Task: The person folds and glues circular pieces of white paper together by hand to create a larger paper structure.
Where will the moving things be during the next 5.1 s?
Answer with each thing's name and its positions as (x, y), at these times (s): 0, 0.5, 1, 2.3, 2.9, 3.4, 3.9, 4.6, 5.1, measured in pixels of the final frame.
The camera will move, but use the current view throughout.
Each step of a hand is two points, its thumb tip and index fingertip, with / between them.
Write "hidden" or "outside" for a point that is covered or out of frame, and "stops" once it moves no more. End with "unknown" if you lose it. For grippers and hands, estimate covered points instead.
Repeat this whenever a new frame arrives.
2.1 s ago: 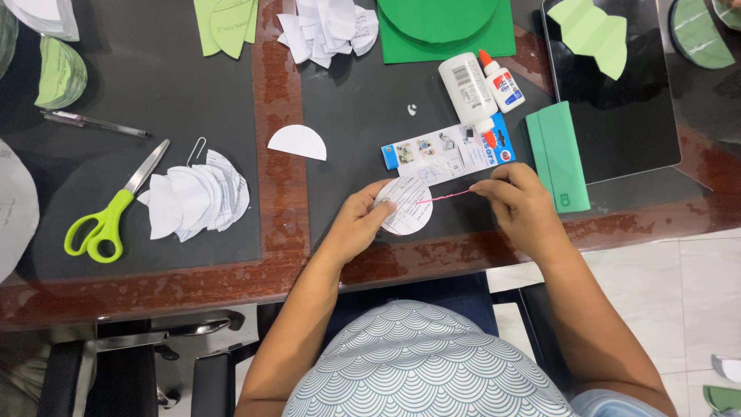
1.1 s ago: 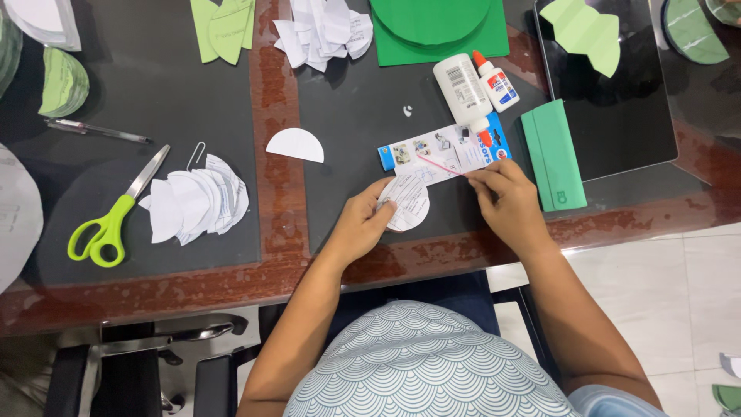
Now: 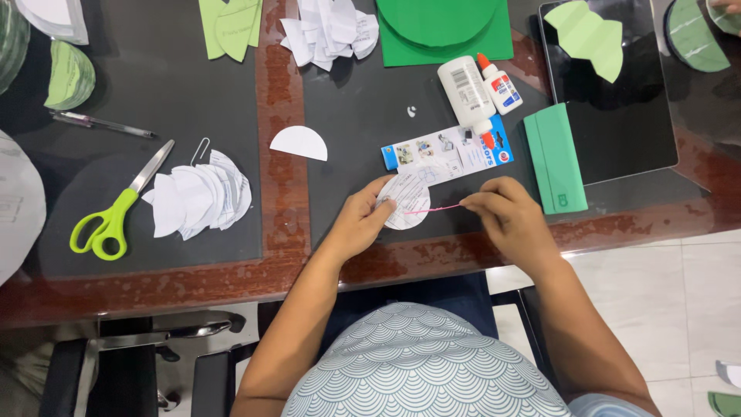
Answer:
pink bent wire glue applicator: (440, 208) (438, 213) (438, 213) (467, 150) (466, 157) stops
folded white paper circles with printed text: (404, 202) (401, 202) (403, 203) (389, 196) (392, 195) (393, 196) (404, 204) (398, 204) (400, 221)
left hand: (394, 202)/(403, 179) (391, 201)/(401, 179) (392, 202)/(403, 180) (374, 194)/(381, 171) (375, 198)/(382, 169) (359, 190)/(380, 166) (383, 208)/(390, 204) (382, 207)/(381, 207) (393, 221)/(386, 216)
right hand: (474, 208)/(469, 200) (472, 209)/(467, 203) (472, 209)/(465, 203) (484, 167)/(486, 160) (434, 196)/(431, 185) (423, 199)/(421, 199) (427, 208)/(426, 210) (422, 204)/(424, 205) (392, 202)/(394, 202)

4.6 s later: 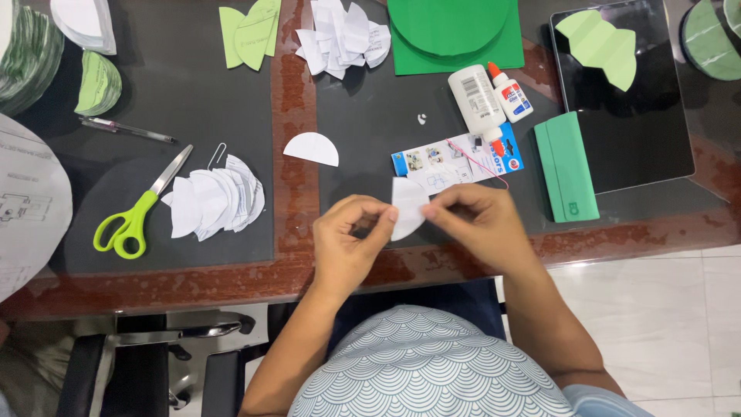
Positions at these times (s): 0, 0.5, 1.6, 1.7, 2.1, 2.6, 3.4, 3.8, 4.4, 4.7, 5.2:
folded white paper circles with printed text: (408, 208) (409, 224) (378, 220) (328, 213) (213, 193) (204, 199) (204, 199) (204, 199) (204, 199) (204, 199) (210, 196)
folded white paper semicircle: (311, 148) (311, 148) (311, 148) (311, 148) (311, 145) (333, 178) (393, 205) (391, 208) (387, 207) (388, 214) (387, 218)
left hand: (392, 211)/(391, 211) (402, 224)/(395, 220) (363, 218)/(364, 217) (312, 214)/(315, 209) (203, 188)/(183, 175) (353, 194)/(339, 182) (394, 232)/(386, 187) (390, 229)/(388, 188) (388, 226)/(389, 188) (382, 212)/(385, 199) (236, 185)/(189, 171)
right hand: (431, 209)/(433, 211) (401, 207)/(403, 207) (398, 232)/(394, 195) (401, 217)/(389, 194) (318, 160)/(321, 125) (356, 197)/(361, 188) (408, 220)/(404, 197) (402, 234)/(398, 199) (406, 230)/(399, 200) (413, 221)/(408, 195) (402, 221)/(400, 196)

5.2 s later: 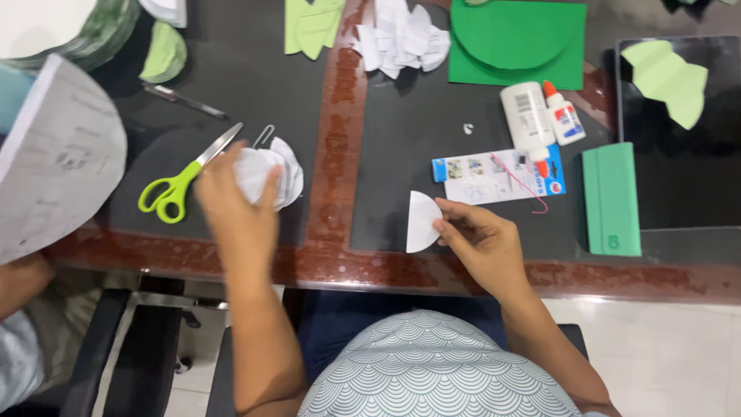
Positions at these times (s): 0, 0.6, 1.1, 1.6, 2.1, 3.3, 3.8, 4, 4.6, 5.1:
pink bent wire glue applicator: (520, 182) (520, 182) (520, 182) (525, 177) (511, 181) (507, 194) (528, 209) (538, 196) (468, 205) (464, 207)
folded white paper semicircle: (423, 221) (428, 227) (426, 207) (428, 205) (457, 216) (458, 222) (455, 222) (446, 214) stops
left hand: (280, 168)/(239, 148) (270, 167)/(222, 155) (424, 206)/(425, 201) (428, 206)/(414, 170) (455, 220)/(453, 207) (458, 222)/(455, 208) (455, 223)/(452, 210) (445, 214)/(447, 199) (445, 215)/(445, 191) (445, 215)/(443, 185)
right hand: (437, 226)/(437, 201) (446, 229)/(446, 204) (492, 208)/(499, 192) (537, 196)/(541, 185) (532, 201)/(532, 191) (533, 217)/(521, 206) (565, 228)/(552, 216) (572, 215)/(565, 203) (508, 217)/(497, 205) (504, 219)/(493, 208)

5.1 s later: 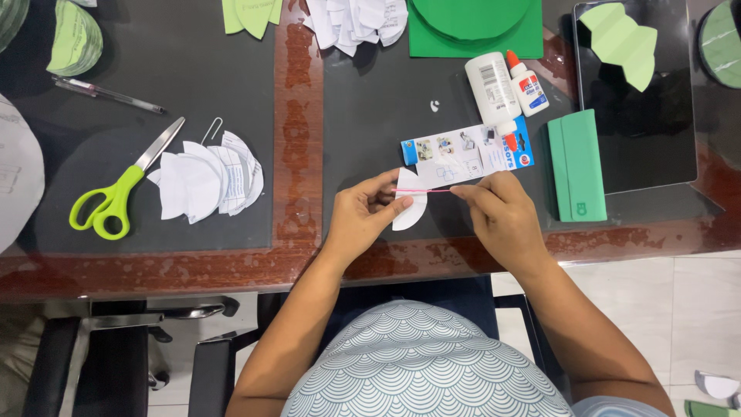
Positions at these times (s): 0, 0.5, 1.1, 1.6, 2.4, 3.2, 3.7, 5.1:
pink bent wire glue applicator: (428, 191) (429, 191) (432, 190) (441, 190) (441, 211) (430, 205) (429, 204) (484, 180)
left hand: (410, 200)/(405, 168) (410, 200)/(406, 169) (408, 200)/(404, 169) (408, 200)/(403, 169) (403, 191)/(399, 168) stops
right hand: (469, 199)/(458, 188) (472, 199)/(459, 188) (475, 198)/(462, 188) (484, 199)/(470, 189) (483, 215)/(471, 204) (471, 209)/(457, 200) (470, 207)/(455, 199) (514, 191)/(506, 180)

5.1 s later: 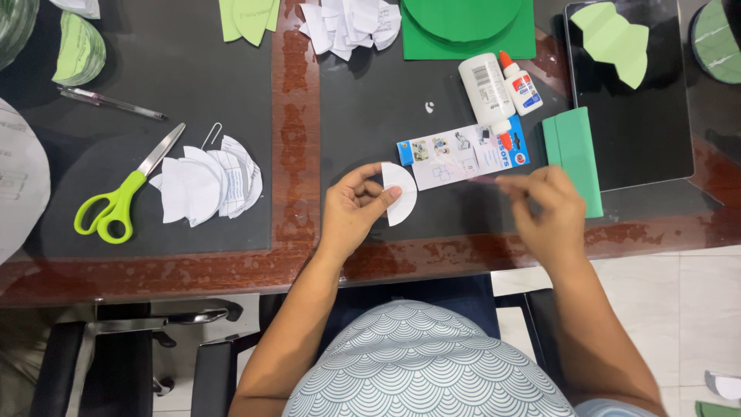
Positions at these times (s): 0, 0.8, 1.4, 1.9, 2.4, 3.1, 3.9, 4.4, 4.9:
pink bent wire glue applicator: (480, 180) (474, 163) (466, 166) stops
folded white paper circles with printed text: (203, 190) (203, 190) (203, 190) (203, 190) (203, 190) (203, 190) (203, 190) (182, 186) (189, 188)
folded white paper semicircle: (399, 193) (401, 194) (382, 207) (378, 203) (385, 191) stops
left hand: (396, 191)/(390, 168) (403, 194)/(372, 151) (385, 211)/(360, 173) (384, 208)/(361, 166) (361, 189)/(334, 163) (168, 222)/(129, 193) (210, 180)/(188, 175) (209, 183)/(173, 176) (193, 184)/(174, 181)
right hand: (512, 191)/(503, 180) (491, 184)/(502, 170) (491, 190)/(499, 174) (525, 191)/(535, 175) (413, 233)/(408, 214) (370, 228)/(358, 211) (404, 228)/(397, 212) (420, 226)/(413, 208) (438, 219)/(432, 200)

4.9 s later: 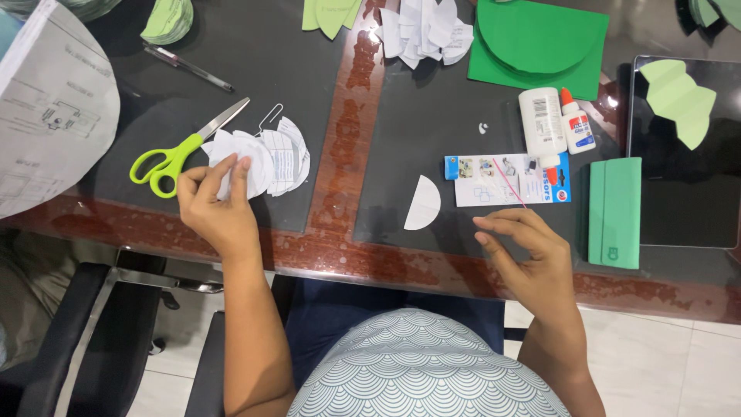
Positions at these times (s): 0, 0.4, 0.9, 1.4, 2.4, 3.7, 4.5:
folded white paper circles with printed text: (245, 164) (328, 198) (482, 235) (490, 240) (430, 208) stops
left hand: (249, 161)/(232, 156) (319, 199)/(317, 187) (432, 222)/(426, 220) (415, 204)/(411, 201) (422, 227)/(418, 206) stops
right hand: (480, 238)/(479, 218) (447, 244)/(446, 225) (497, 214)/(499, 205) (503, 220)/(507, 208) (440, 190)/(440, 181) (432, 187)/(436, 178) (432, 189)/(434, 176)

